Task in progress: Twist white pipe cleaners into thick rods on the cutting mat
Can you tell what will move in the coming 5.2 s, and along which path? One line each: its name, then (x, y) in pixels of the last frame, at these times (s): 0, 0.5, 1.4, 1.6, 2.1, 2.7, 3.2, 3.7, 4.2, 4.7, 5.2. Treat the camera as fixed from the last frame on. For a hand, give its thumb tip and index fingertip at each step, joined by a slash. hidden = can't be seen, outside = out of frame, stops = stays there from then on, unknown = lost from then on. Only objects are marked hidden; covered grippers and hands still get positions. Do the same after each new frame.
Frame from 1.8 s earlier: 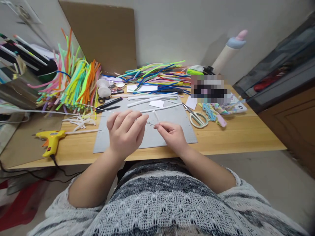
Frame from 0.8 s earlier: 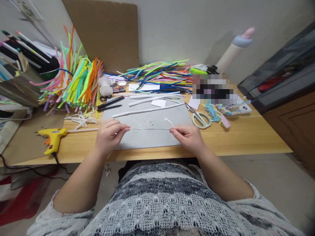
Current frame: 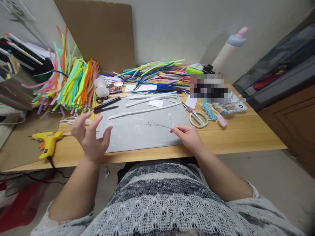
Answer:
thin wire stem wrapped in white pipe cleaner: (158, 125) (146, 123) (146, 127) (146, 125) (151, 133) (148, 126) (149, 111) (146, 104) (148, 109) (144, 105) (144, 105)
left hand: (112, 129)/(106, 121) (149, 135)/(151, 135) (145, 135)/(149, 129) (151, 133)/(153, 132) (153, 131)/(151, 133) (151, 134)/(152, 137) (153, 108)/(148, 110) (150, 107)/(151, 108) (148, 110)/(147, 111) (140, 110)/(141, 108) (148, 110)/(147, 113)
right hand: (172, 129)/(171, 134) (156, 134)/(155, 139) (156, 129)/(154, 135) (155, 132)/(153, 138) (152, 138)/(148, 138) (157, 133)/(155, 141) (149, 114)/(148, 116) (151, 111)/(151, 117) (150, 110)/(148, 111) (150, 108)/(150, 115) (151, 110)/(150, 115)

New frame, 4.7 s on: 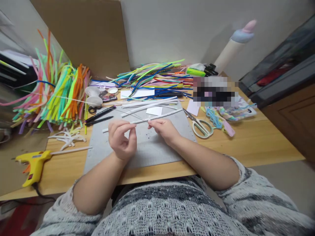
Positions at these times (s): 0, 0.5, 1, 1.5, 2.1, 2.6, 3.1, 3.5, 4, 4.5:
thin wire stem wrapped in white pipe cleaner: (141, 119) (141, 118) (145, 122) (148, 127) (136, 111) (138, 114) (139, 117) (144, 122) (146, 133) (145, 133)
left hand: (135, 128)/(136, 126) (145, 123)/(145, 127) (145, 126)/(145, 126) (146, 127)/(148, 129) (141, 111)/(139, 112) unknown
right hand: (148, 122)/(149, 129) (149, 123)/(148, 130) (148, 124)/(148, 130) (152, 128)/(152, 130) (162, 112)/(162, 101) (164, 110)/(157, 112) (142, 119)/(139, 122) (145, 122)/(149, 128) (148, 134)/(147, 139) (145, 135)/(147, 139)

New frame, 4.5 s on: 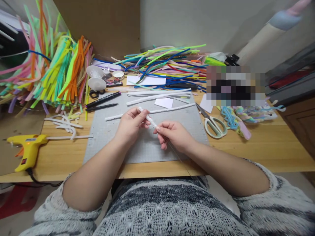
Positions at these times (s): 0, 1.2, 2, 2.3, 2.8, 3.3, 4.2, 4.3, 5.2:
thin wire stem wrapped in white pipe cleaner: (155, 126) (158, 123) (154, 122) (155, 123) (155, 125) (158, 122) (134, 81) (138, 93) (150, 128)
white pipe cleaner: (157, 97) (157, 97) (157, 97) (157, 97) (157, 97) (157, 97) (157, 97) (161, 98) (189, 91)
left hand: (151, 110)/(148, 113) (159, 118)/(154, 123) (153, 114)/(152, 118) (155, 114)/(155, 117) (155, 115)/(154, 118) (161, 121)/(158, 124) (131, 83)/(128, 91) (138, 97)/(134, 105) (149, 128)/(149, 131)
right hand: (155, 128)/(155, 133) (157, 126)/(156, 129) (155, 127)/(154, 130) (157, 127)/(155, 130) (156, 126)/(155, 130) (158, 124)/(159, 129) (147, 100)/(143, 97) (144, 100)/(143, 98) (164, 91)/(160, 91)

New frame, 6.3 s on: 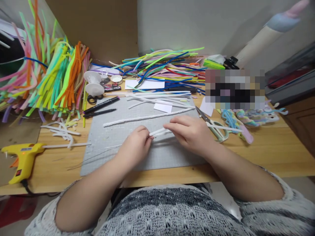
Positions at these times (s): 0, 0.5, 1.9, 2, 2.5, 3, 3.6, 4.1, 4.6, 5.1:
thin wire stem wrapped in white pipe cleaner: (151, 136) (153, 137) (157, 138) (156, 138) (157, 140) (162, 146) (153, 136) (155, 147) (150, 138) (154, 149)
white pipe cleaner: (197, 125) (196, 126) (191, 125) (192, 126) (190, 125) (186, 120) (199, 135) (182, 135) (191, 158) (180, 139)
left hand: (152, 136)/(151, 141) (152, 137)/(152, 141) (156, 140)/(157, 138) (157, 141)/(158, 135) (157, 140)/(154, 142) (159, 146)/(159, 148) (151, 135)/(151, 139) (151, 148)/(153, 151) (144, 138)/(147, 143) (149, 147)/(149, 155)
right hand: (172, 129)/(163, 127) (170, 131)/(165, 129) (162, 139)/(160, 139) (162, 139)/(161, 139) (161, 140)/(159, 140) (169, 138)/(164, 140) (164, 148)/(162, 146) (159, 144)/(157, 143) (159, 151)/(155, 146) (158, 141)/(159, 141)

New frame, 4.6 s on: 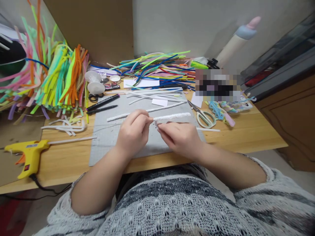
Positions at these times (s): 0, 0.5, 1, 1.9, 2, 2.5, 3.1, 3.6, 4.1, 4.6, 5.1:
thin wire stem wrapped in white pipe cleaner: (154, 120) (159, 127) (152, 120) (153, 120) (154, 124) (153, 121) (153, 116) (153, 118) (154, 118) (161, 127) (160, 122)
white pipe cleaner: (188, 130) (179, 114) (185, 131) (181, 131) (187, 121) (174, 125) (171, 124) (171, 126) (172, 126) (179, 117) (175, 129)
left hand: (149, 121)/(152, 124) (154, 127)/(155, 133) (151, 123)/(151, 129) (151, 124)/(151, 130) (154, 127)/(154, 133) (152, 125)/(152, 132) (152, 120)/(155, 120) (152, 119)/(153, 121) (151, 119)/(153, 120) (160, 130)/(159, 132) (156, 124)/(162, 123)
right hand: (162, 132)/(158, 129) (161, 122)/(161, 123) (161, 134)/(158, 134) (161, 132)/(157, 133) (163, 125)/(160, 127) (158, 125)/(150, 126) (154, 116)/(164, 126) (154, 116)/(160, 126) (156, 120)/(156, 121) (165, 121)/(164, 123) (160, 131)/(159, 136)

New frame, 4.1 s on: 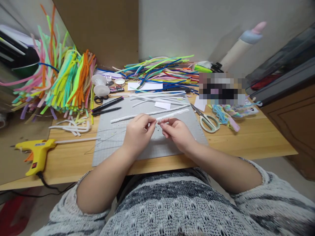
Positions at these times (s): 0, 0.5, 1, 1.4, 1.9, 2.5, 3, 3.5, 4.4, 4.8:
thin wire stem wrapped in white pipe cleaner: (157, 121) (163, 130) (163, 125) (165, 129) (168, 137) (176, 114) (169, 119) (168, 112) (172, 117) (168, 117)
white pipe cleaner: (175, 130) (182, 121) (178, 133) (180, 124) (175, 136) (177, 132) (137, 111) (182, 94) (149, 87) (162, 91)
left hand: (153, 122)/(155, 123) (162, 133)/(162, 135) (159, 127)/(164, 126) (158, 129)/(164, 129) (164, 140)/(170, 141) (176, 121)/(176, 120) (169, 120)/(168, 125) (166, 111)/(171, 107) (173, 112)/(174, 115) (169, 111)/(166, 110)
right hand: (159, 123)/(159, 124) (168, 125)/(167, 126) (162, 134)/(162, 139) (170, 111)/(169, 122) (170, 138)/(171, 144) (189, 122)/(186, 129) (169, 122)/(164, 125) (173, 114)/(169, 123) (170, 118)/(164, 120) (172, 119)/(168, 126)

